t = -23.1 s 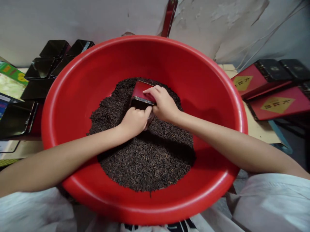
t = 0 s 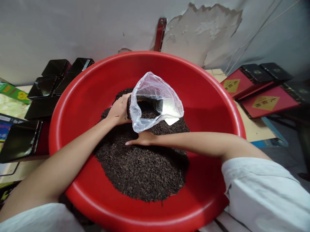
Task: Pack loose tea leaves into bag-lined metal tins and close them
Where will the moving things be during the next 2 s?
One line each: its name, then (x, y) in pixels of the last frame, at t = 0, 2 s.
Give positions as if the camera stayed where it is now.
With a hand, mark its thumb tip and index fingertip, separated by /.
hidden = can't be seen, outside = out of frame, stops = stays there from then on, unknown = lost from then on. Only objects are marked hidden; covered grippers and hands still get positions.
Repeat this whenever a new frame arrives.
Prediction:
right hand: (124, 145)/(131, 124) (139, 161)/(137, 157)

